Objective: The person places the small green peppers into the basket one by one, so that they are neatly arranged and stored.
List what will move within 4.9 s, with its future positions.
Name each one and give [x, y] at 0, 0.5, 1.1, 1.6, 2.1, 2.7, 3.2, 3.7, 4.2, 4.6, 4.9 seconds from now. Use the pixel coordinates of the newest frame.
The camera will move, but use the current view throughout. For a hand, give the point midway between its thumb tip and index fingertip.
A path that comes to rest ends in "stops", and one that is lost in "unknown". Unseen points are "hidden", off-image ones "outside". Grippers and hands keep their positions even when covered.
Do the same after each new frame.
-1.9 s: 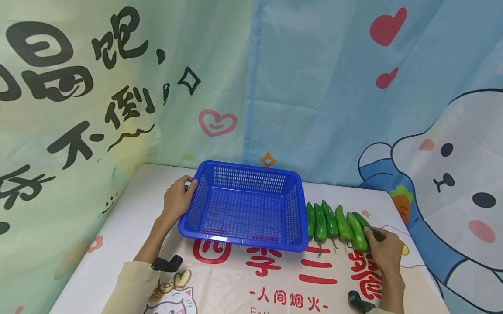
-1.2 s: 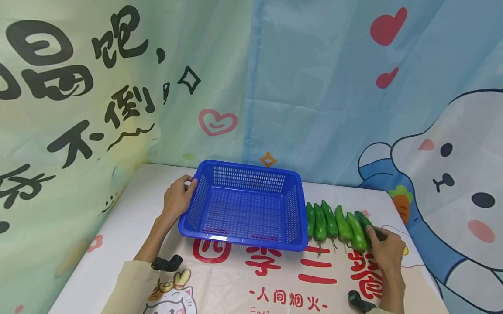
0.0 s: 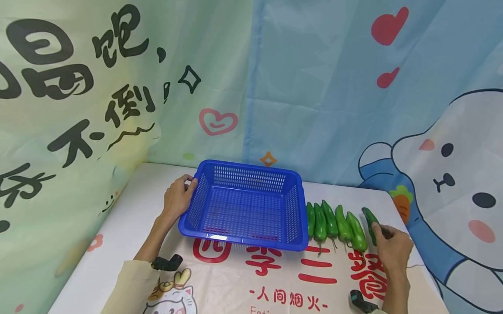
dark green pepper: [373, 225] [373, 224] [373, 223] [370, 223] [366, 221] [359, 218] [352, 216] [346, 215] [340, 213] [336, 212] [331, 210]
right hand: [380, 223] [382, 222] [383, 220] [381, 222] [377, 220] [373, 215] [366, 213] [360, 212] [353, 211] [350, 210] [345, 209]

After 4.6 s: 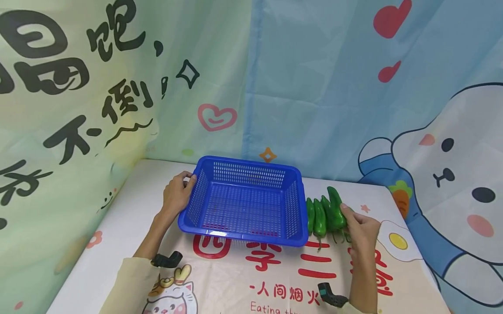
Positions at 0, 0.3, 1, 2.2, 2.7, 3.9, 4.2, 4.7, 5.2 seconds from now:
dark green pepper: [336, 208] [331, 206] [324, 204] [312, 199] [308, 198] [298, 196] [296, 195] [294, 195] [291, 195]
right hand: [349, 206] [344, 205] [337, 202] [325, 197] [320, 197] [310, 196] [308, 195] [305, 195] [303, 195]

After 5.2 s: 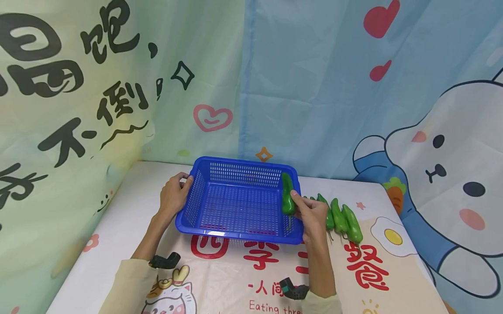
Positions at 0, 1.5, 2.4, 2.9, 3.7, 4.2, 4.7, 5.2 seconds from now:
dark green pepper: [288, 194] [277, 192] [267, 193] [262, 193] [254, 193] [248, 193] [244, 193] [238, 192]
right hand: [299, 193] [288, 192] [278, 192] [273, 193] [265, 193] [259, 193] [254, 193] [249, 192]

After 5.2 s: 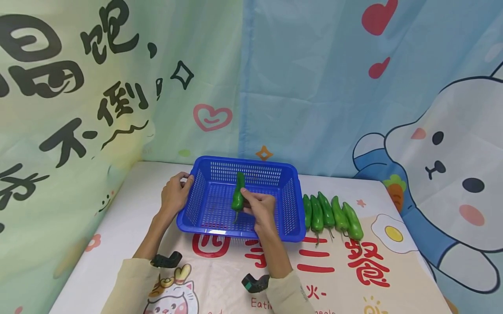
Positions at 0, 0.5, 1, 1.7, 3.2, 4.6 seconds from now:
dark green pepper: [239, 191] [231, 193] [222, 194] [213, 196] [202, 201] [204, 202]
right hand: [250, 191] [242, 192] [232, 194] [223, 194] [216, 196] [217, 196]

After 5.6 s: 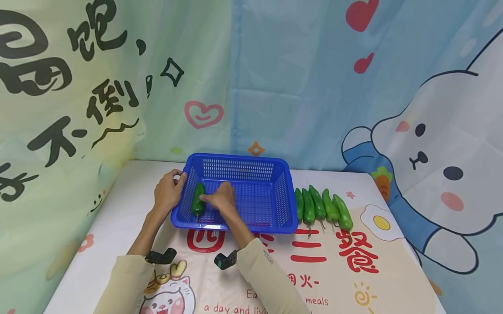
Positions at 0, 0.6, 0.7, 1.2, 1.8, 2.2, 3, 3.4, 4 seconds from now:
right hand: [217, 192] [218, 195] [219, 195] [224, 194] [232, 190] [238, 188] [254, 183] [263, 183] [274, 182]

